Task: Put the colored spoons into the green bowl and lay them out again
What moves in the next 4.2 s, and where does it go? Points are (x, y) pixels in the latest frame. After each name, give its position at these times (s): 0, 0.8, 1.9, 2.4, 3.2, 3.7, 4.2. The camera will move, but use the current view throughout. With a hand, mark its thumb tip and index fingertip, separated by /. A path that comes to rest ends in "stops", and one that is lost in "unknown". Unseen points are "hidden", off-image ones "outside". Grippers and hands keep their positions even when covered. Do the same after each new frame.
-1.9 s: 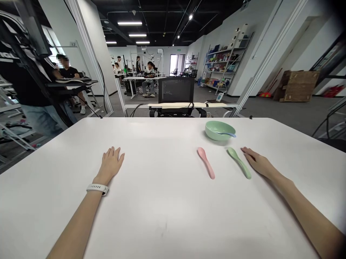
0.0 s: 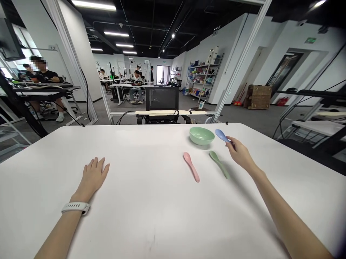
blue plastic spoon: (225, 140) (191, 157) (192, 156) (206, 148) (216, 153) stops
pink plastic spoon: (191, 166) (190, 164) (193, 157) (207, 149) (218, 164) stops
green plastic spoon: (219, 164) (219, 164) (191, 168) stops
right hand: (224, 139)/(222, 137) (190, 165)/(196, 167) (191, 166)/(196, 166) (205, 155)/(207, 159) (217, 163)/(217, 162) (217, 161)/(217, 161) (215, 160)/(217, 161)

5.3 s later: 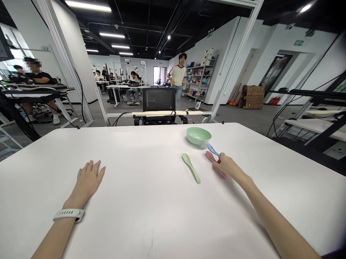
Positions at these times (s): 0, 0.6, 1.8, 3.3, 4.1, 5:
blue plastic spoon: (215, 152) (194, 156) (192, 157) hidden (239, 157) (240, 158)
right hand: (214, 163)/(215, 162) (191, 165)/(198, 167) (191, 166)/(195, 168) unknown

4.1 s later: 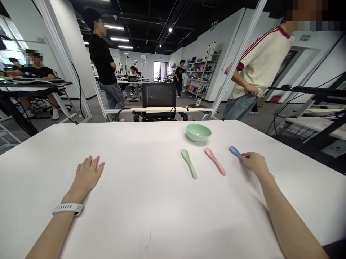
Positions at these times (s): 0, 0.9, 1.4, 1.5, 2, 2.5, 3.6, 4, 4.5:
blue plastic spoon: (238, 154) (239, 155) (240, 155) (240, 155) (244, 158) (244, 158) (240, 154) (219, 131) (201, 135)
right hand: (242, 157)/(241, 160) (242, 157)/(240, 159) (241, 156)/(243, 158) (241, 155)/(242, 157) (221, 153)/(215, 151) (221, 153)/(215, 151) (242, 156)/(239, 156) (222, 133)/(220, 134) (204, 132)/(201, 133)

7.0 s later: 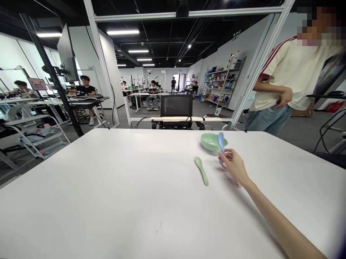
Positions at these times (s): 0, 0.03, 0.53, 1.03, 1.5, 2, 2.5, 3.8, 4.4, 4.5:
blue plastic spoon: (222, 146) (220, 146) (216, 151) (204, 158) (194, 160) (193, 157) hidden (201, 168) stops
green plastic spoon: (202, 170) (202, 170) (202, 170) (202, 170) (206, 161) (211, 152) (258, 167) stops
right hand: (216, 149)/(221, 152) (215, 150)/(221, 152) (211, 154)/(218, 156) (200, 165)/(205, 167) (197, 166)/(198, 168) (207, 159)/(213, 157) (253, 160)/(258, 167) (260, 169)/(261, 169) (259, 168)/(263, 168) (260, 168)/(265, 168)

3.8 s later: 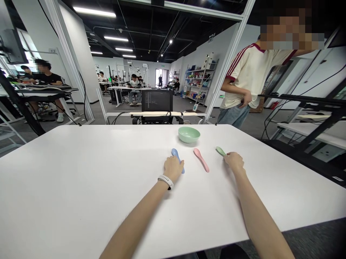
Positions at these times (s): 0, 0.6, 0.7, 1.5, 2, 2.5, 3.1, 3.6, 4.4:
blue plastic spoon: (178, 160) (178, 159) (178, 159) (180, 162) (180, 162) (180, 162) (180, 162) (184, 151) (191, 137)
left hand: (182, 160)/(178, 163) (182, 160)/(178, 162) (183, 160)/(178, 163) (99, 159)/(101, 154) stops
right hand: (224, 155)/(224, 155) (223, 155)/(226, 155) (224, 155)/(227, 154) (208, 151)/(202, 149) (208, 153)/(203, 151) (207, 153)/(202, 152) (181, 151)/(183, 147) unknown

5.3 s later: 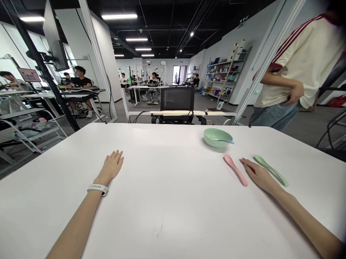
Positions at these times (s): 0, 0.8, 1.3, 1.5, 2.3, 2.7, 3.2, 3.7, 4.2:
blue plastic spoon: (224, 141) (220, 140) (246, 130) (272, 144) (224, 153) (223, 156) (233, 156) (253, 157) (275, 157)
pink plastic spoon: (236, 170) (236, 170) (236, 170) (236, 170) (236, 170) (229, 160) (234, 168) (251, 168) (268, 168)
green plastic spoon: (272, 170) (272, 170) (272, 170) (272, 170) (226, 165) (224, 167) (226, 169) stops
right hand: (246, 164)/(238, 164) (220, 139)/(222, 143) (248, 134)/(249, 137) (262, 148)/(272, 151) (223, 162)/(229, 163) (222, 165)/(227, 165) (229, 161)/(236, 166) unknown

